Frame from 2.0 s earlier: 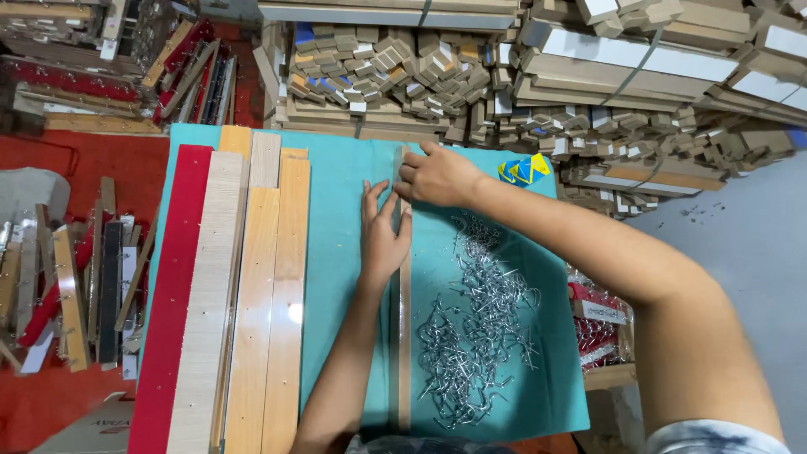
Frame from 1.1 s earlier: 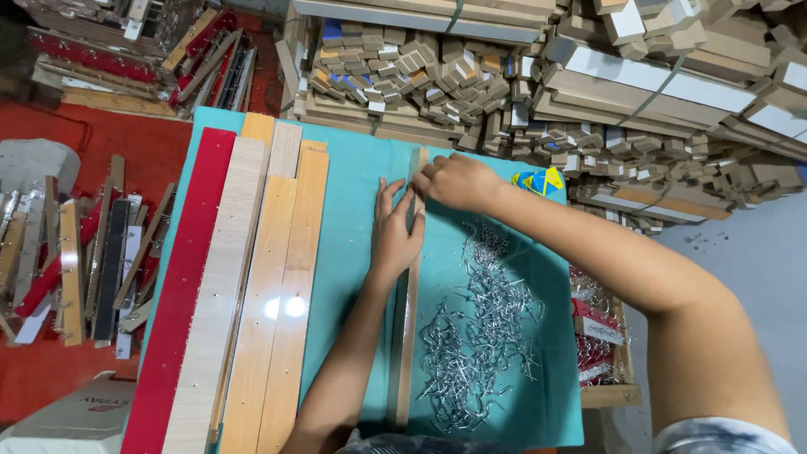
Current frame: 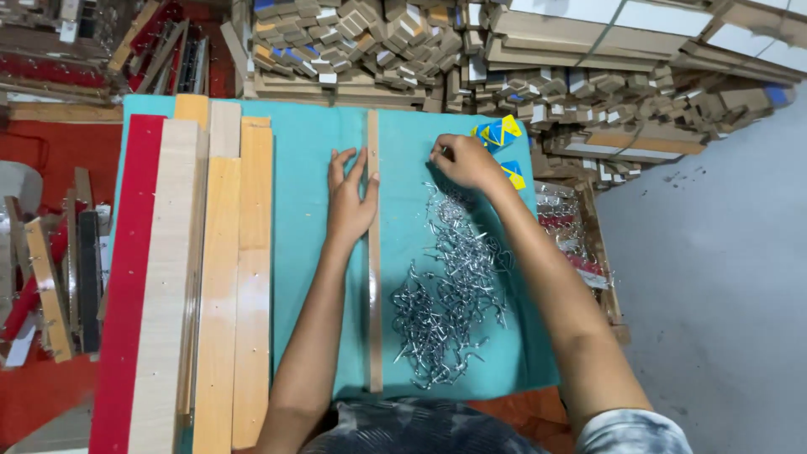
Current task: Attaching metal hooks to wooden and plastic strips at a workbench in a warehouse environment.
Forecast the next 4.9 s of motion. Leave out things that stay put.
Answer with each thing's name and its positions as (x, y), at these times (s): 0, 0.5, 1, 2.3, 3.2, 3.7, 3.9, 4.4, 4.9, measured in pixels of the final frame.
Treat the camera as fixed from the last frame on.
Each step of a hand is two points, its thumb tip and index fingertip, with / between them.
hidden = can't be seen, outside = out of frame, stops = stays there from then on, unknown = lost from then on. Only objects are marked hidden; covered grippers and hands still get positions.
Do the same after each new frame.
long white-faced wooden strip: (375, 250) (374, 240) (380, 247) (374, 232) (373, 235) (373, 233) (374, 233) (374, 241) (376, 242)
small metal screw eye: hidden hidden (397, 285) hidden (373, 330) stops
left hand: (377, 177)/(364, 150) (369, 168)/(358, 139) (389, 329)/(379, 286) (375, 382)/(365, 311) (381, 375)/(364, 311) stops
right hand: (433, 157)/(434, 157) (442, 183)/(440, 179) (401, 288)/(395, 278) (372, 329)/(378, 333) (373, 330)/(379, 332) (373, 353)/(379, 329) (376, 340)/(371, 333) (370, 331)/(381, 340) (372, 340)/(376, 337)

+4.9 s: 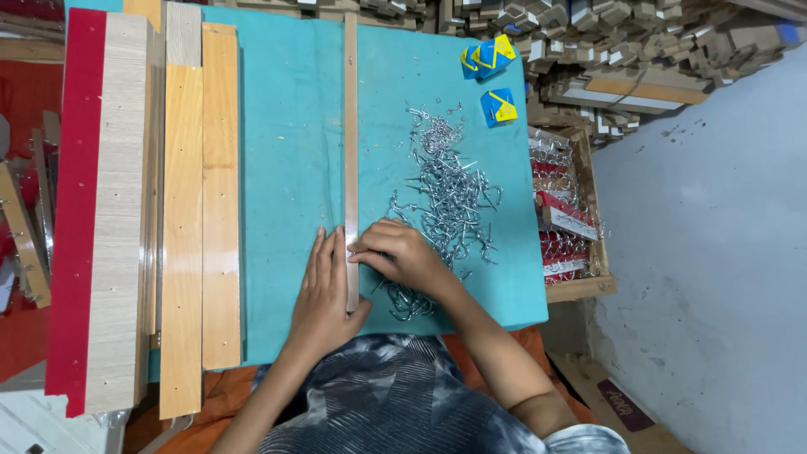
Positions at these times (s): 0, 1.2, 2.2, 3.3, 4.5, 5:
long white-faced wooden strip: (352, 161) (352, 164) (352, 157) (351, 159) (336, 149) (332, 153)
left hand: (362, 301)/(342, 231) (366, 298)/(343, 233) (371, 288)/(343, 231) (362, 290)/(340, 229) (337, 272)/(321, 217) (354, 272)/(326, 216)
right hand: (345, 257)/(350, 255) (348, 250)/(360, 263) (346, 245)/(359, 256) (356, 254)/(353, 248) (394, 212)/(392, 191) (409, 181)/(411, 181)

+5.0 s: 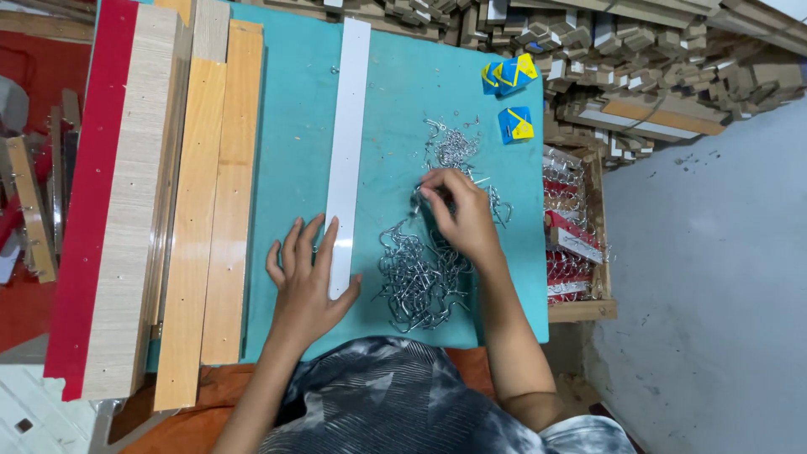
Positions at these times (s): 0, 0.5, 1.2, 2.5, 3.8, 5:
metal hook: (417, 202) (403, 188) (360, 177) hidden (371, 166) (343, 142)
left hand: (358, 278)/(336, 220) (402, 224)/(394, 188) (356, 203)/(340, 160) (350, 215)/(326, 161) (365, 225)/(341, 173) (341, 208)/(323, 169)
right hand: (421, 192)/(423, 192) (419, 186)/(417, 182) (367, 172)/(366, 164) (345, 157)/(336, 147) (375, 168)/(373, 165) (375, 231)/(379, 225)

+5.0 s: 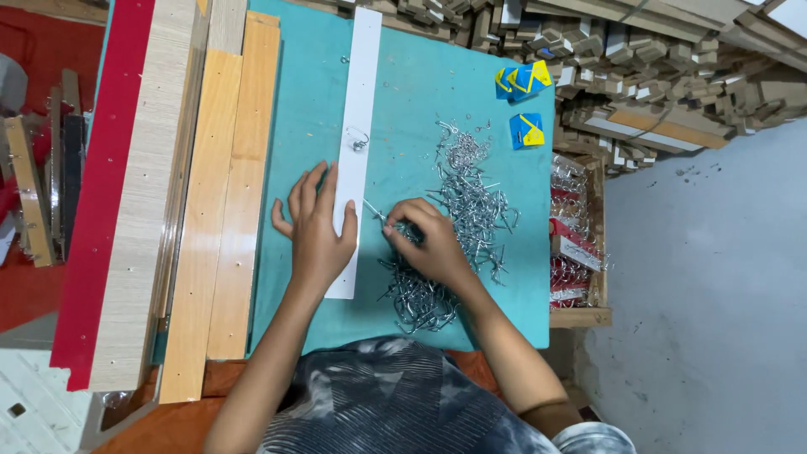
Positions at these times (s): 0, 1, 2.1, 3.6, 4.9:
metal hook: (380, 216) (403, 245) (372, 209) hidden (411, 225)
left hand: (351, 208)/(335, 168) (386, 255)/(396, 250) (338, 247)/(348, 225) (394, 202)/(384, 178) (392, 154)/(385, 124)
right hand: (383, 232)/(387, 227) (405, 245)/(381, 244) (359, 212)/(366, 223) (349, 212)/(353, 212) (402, 230)/(409, 227)

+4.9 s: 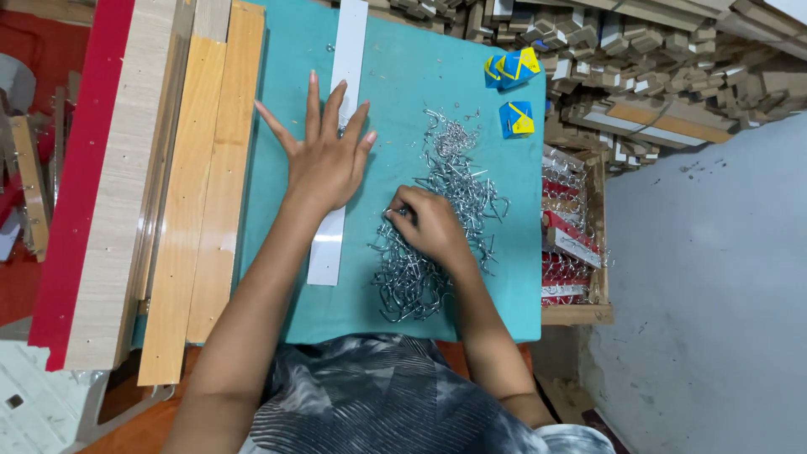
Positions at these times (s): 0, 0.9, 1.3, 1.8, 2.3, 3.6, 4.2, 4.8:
metal hook: (398, 211) (429, 217) (443, 220) (435, 213) (433, 193) (351, 205) hidden hidden
small bunch of metal hooks: hidden hidden hidden (417, 219) (362, 172) (304, 234) (307, 238) (306, 244)
left hand: (376, 135)/(370, 106) (428, 202)/(430, 172) (431, 229)/(438, 214) (422, 214)/(434, 204) (370, 164)/(383, 133) (329, 234)/(328, 206) (331, 235)/(328, 211) (339, 261)/(307, 221)
right hand: (390, 215)/(397, 213) (451, 213)/(445, 212) (458, 217)/(447, 218) (436, 227)/(440, 204) (441, 196)/(440, 189) (352, 210)/(352, 207) (334, 204)/(322, 201) (338, 218)/(332, 197)

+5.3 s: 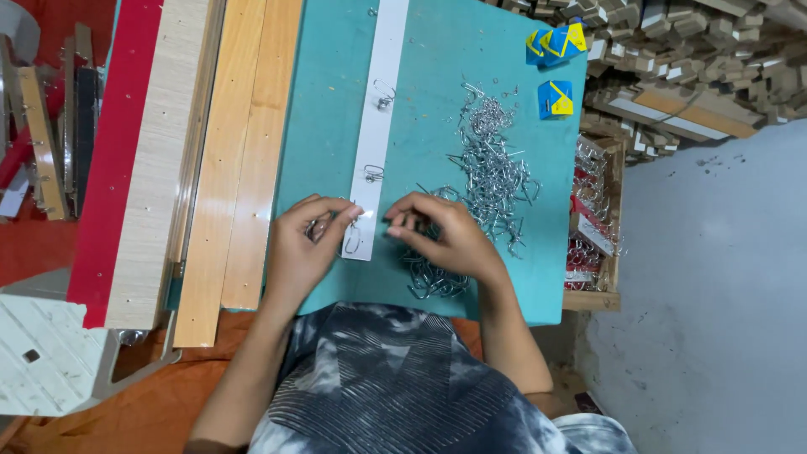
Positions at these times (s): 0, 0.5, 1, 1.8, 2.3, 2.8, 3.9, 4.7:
metal hook: (353, 235) (381, 225) (376, 243) hidden hidden (362, 242) stops
metal hook: hidden hidden hidden hidden hidden hidden (367, 155) (414, 55)
small bunch of metal hooks: (315, 228) (330, 233) (323, 238) (323, 241) (302, 221) (315, 247) (339, 166) (341, 122)
left hand: (359, 213)/(358, 214) (367, 208)/(369, 217) (347, 235)/(339, 221) (345, 239)/(339, 227) (319, 209)/(322, 195) (339, 244)/(334, 238) (344, 183)/(338, 137) (340, 141)/(350, 102)
right hand: (391, 234)/(385, 217) (377, 264)/(381, 217) (382, 244)/(383, 247) (375, 247)/(358, 243) (360, 241)/(350, 244) (370, 243)/(353, 217) (389, 201)/(384, 160) (420, 48)/(419, 41)

